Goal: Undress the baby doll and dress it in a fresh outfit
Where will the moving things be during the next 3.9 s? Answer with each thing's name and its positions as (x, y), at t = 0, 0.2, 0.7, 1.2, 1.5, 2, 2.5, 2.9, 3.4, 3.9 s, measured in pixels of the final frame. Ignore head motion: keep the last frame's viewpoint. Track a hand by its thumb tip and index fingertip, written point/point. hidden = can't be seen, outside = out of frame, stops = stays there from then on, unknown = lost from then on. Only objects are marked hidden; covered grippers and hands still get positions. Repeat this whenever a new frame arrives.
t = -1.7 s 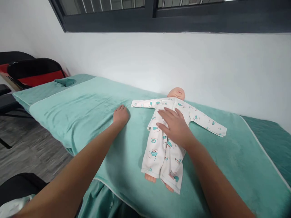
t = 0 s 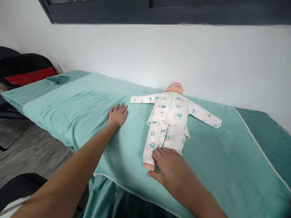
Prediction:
white printed baby pants: (164, 139) (164, 139) (163, 143) stops
right hand: (150, 173)/(155, 166) (149, 162)/(154, 167) (151, 168)/(147, 161) (156, 172)/(149, 175) (170, 178)/(172, 172) (175, 182)/(179, 181) (174, 177)/(176, 179) (173, 177)/(173, 170) (171, 176)/(168, 172) (159, 169)/(158, 166)

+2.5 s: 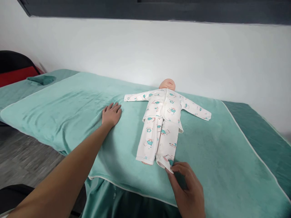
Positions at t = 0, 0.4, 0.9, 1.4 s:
right hand: (171, 169)/(173, 171) (169, 170)/(169, 163) (168, 168)/(165, 165) (156, 164)/(155, 161)

